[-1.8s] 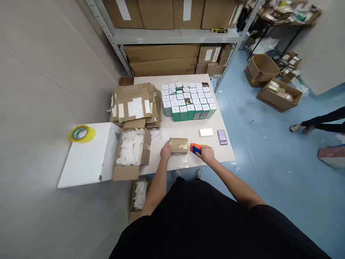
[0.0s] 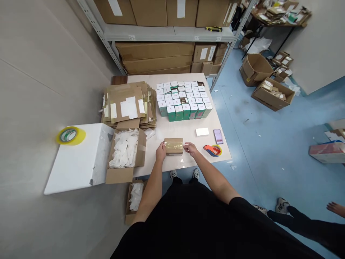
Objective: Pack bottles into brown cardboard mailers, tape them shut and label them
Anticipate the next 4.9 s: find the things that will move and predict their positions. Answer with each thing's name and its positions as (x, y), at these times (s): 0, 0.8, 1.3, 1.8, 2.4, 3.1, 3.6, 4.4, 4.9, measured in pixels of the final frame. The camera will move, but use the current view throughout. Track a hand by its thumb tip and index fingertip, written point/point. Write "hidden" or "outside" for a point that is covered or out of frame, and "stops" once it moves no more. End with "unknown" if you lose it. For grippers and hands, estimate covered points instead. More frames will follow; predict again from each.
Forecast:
small brown cardboard mailer: (174, 146) (179, 137) (177, 141) stops
white adhesive label: (202, 132) (202, 132) (202, 132) (202, 132) (202, 131) (204, 129) (214, 126) (219, 122) (203, 130)
left hand: (164, 144)/(164, 142) (171, 148)/(168, 138) (175, 145)/(174, 137) (194, 133)/(192, 128) (199, 132)/(196, 132) (200, 131)/(198, 127) (208, 126)/(208, 125) (212, 123)/(210, 122) (203, 134)/(201, 137)
right hand: (183, 146)/(186, 144) (190, 142)/(188, 143) (191, 142)/(191, 137) (209, 133)/(208, 128) (205, 138)/(202, 133) (209, 126)/(209, 128) (222, 121)/(224, 124) (230, 120)/(228, 120) (209, 125)/(207, 125)

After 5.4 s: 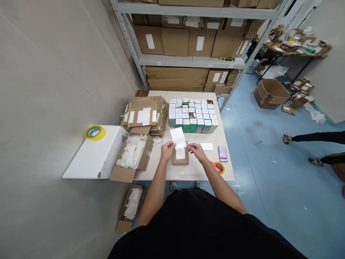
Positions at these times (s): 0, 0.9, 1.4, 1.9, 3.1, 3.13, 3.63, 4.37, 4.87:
white adhesive label: (178, 137) (180, 135) (187, 143) (197, 137) (163, 138) (162, 138) (143, 143) (75, 221) outside
label backing paper: hidden hidden hidden hidden (187, 137) (186, 137) (163, 142) (107, 186) (103, 222)
left hand: (176, 144)/(175, 144) (178, 142)/(176, 142) (189, 143)/(188, 140) (192, 136)/(195, 139) (161, 139)/(164, 141) (160, 139)/(163, 141) (140, 145)/(144, 147) (70, 230)/(80, 224) outside
right hand: (188, 147)/(188, 147) (188, 145)/(189, 146) (192, 142)/(191, 144) (200, 141)/(200, 142) (191, 140)/(194, 143) (190, 140)/(192, 143) (164, 143)/(167, 144) (109, 188)/(110, 185) (101, 219)/(106, 215)

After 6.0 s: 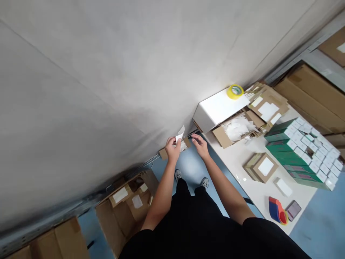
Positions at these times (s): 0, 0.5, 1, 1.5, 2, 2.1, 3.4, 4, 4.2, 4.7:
small brown cardboard mailer: (261, 167) (261, 167) (261, 167) (261, 167) (263, 161) (263, 161) (259, 152) (274, 152) (282, 155) (284, 171)
white adhesive label: (180, 135) (246, 148) (297, 165) (268, 160) (257, 161) (257, 161) (253, 153) (267, 152) (273, 153) (271, 164)
left hand: (179, 139)/(179, 140) (252, 156)/(251, 153) (301, 172)/(289, 166) (270, 161)/(269, 160) (257, 161)/(258, 160) (257, 162)/(258, 160) (258, 158)/(251, 149) (266, 160)/(260, 146) (271, 162)/(264, 146) (268, 182)/(260, 159)
right hand: (193, 139)/(191, 137) (257, 152)/(250, 150) (312, 179)/(300, 172) (274, 169)/(277, 168) (263, 169)/(266, 170) (263, 169)/(266, 170) (262, 160)/(260, 159) (275, 164)/(277, 158) (282, 166)/(284, 159) (285, 184)/(284, 170)

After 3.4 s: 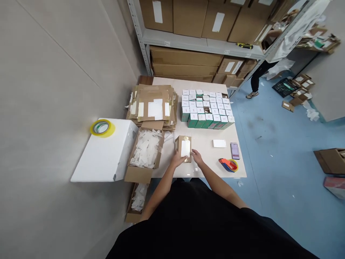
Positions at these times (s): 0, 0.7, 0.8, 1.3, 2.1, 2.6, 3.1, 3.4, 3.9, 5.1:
small brown cardboard mailer: (184, 148) (187, 145) (189, 146) (190, 175) outside outside outside outside hidden hidden
white adhesive label: (185, 148) (187, 144) (188, 144) (186, 168) outside outside outside outside hidden hidden
left hand: (186, 155)/(180, 149) (188, 156)/(179, 145) (190, 158)/(179, 146) (193, 192)/(176, 174) outside outside outside outside outside (193, 145)/(189, 137)
right hand: (191, 152)/(191, 150) (196, 153)/(194, 144) (198, 153)/(196, 144) (202, 177)/(195, 164) outside outside outside outside (163, 249)/(153, 227) (210, 142)/(209, 133)

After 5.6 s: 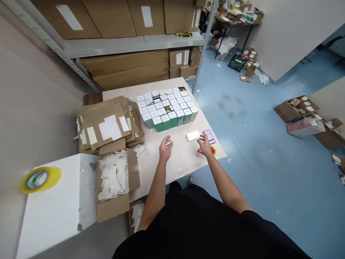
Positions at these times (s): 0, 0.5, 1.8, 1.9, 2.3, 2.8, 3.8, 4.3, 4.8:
orange and blue tape dispenser: (208, 150) (208, 150) (211, 150) (211, 149) (212, 149) (208, 148) (113, 175) (64, 205) (59, 216)
left hand: (173, 141)/(170, 136) (189, 154)/(186, 149) (213, 144)/(209, 145) (212, 143)/(209, 145) (210, 139)/(210, 141) (214, 156)/(206, 140) (74, 224)/(67, 214) outside outside
right hand: (198, 140)/(201, 132) (204, 156)/(205, 152) (216, 157)/(210, 150) (216, 157)/(210, 150) (218, 157)/(212, 152) (213, 155)/(209, 150) (115, 187)/(119, 180) (66, 215)/(65, 211) (70, 218)/(53, 216)

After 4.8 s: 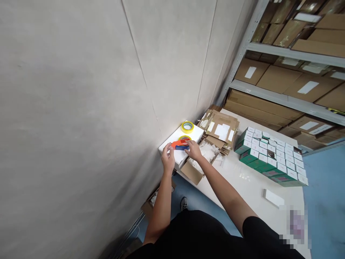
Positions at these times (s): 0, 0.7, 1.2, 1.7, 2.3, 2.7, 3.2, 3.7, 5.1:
green and white bottle box: (250, 156) (250, 156) (250, 156) (250, 156) (249, 152) (247, 151) (248, 151) (250, 173) (242, 185)
left hand: (172, 147)/(171, 143) (268, 167)/(264, 159) (292, 179)/(289, 171) (258, 156)/(259, 151) (247, 158)/(250, 153) (245, 155)/(249, 150) (247, 152)/(246, 145) (249, 174)/(250, 168) (242, 186)/(243, 184)
right hand: (186, 150)/(184, 142) (283, 181)/(286, 172) (308, 191)/(310, 182) (272, 162)/(273, 156) (256, 156)/(259, 151) (250, 155)/(251, 151) (252, 154)/(253, 151) (256, 178)/(256, 174) (243, 196)/(246, 186)

